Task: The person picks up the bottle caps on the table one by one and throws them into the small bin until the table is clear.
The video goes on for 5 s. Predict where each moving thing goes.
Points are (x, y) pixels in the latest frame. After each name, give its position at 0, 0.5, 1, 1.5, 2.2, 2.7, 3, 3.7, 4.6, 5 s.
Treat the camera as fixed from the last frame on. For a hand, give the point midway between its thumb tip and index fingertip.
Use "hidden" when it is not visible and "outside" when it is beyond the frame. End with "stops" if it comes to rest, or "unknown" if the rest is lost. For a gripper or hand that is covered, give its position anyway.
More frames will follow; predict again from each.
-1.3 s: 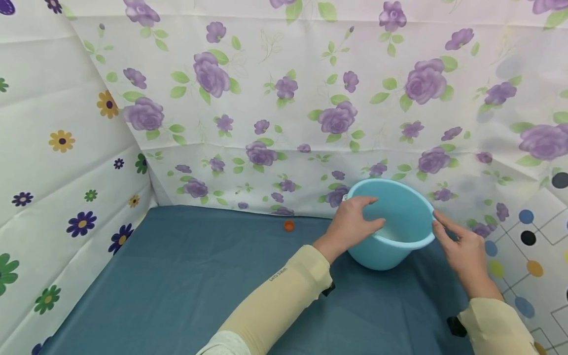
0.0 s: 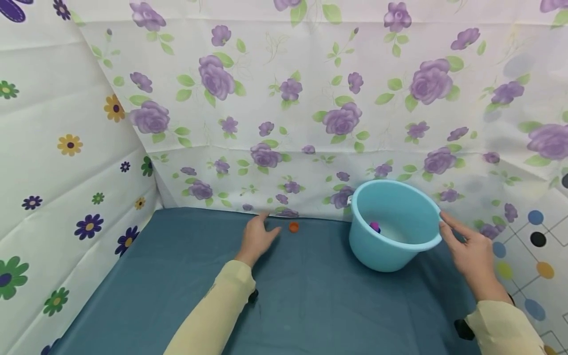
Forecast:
orange bottle cap: (294, 227) (294, 227) (294, 227) (294, 227) (291, 230) (291, 236) (293, 234) (308, 212) (334, 196) (353, 192)
left hand: (273, 218) (282, 225) (291, 225) (292, 224) (289, 229) (290, 235) (292, 232) (306, 213) (331, 196) (349, 193)

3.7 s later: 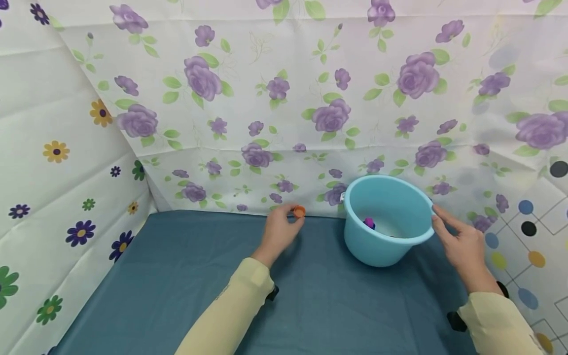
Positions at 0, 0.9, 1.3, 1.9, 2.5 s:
orange bottle cap: (299, 211) (323, 194) (341, 190) (373, 194) (381, 206)
left hand: (299, 212) (322, 193) (340, 190) (371, 194) (379, 207)

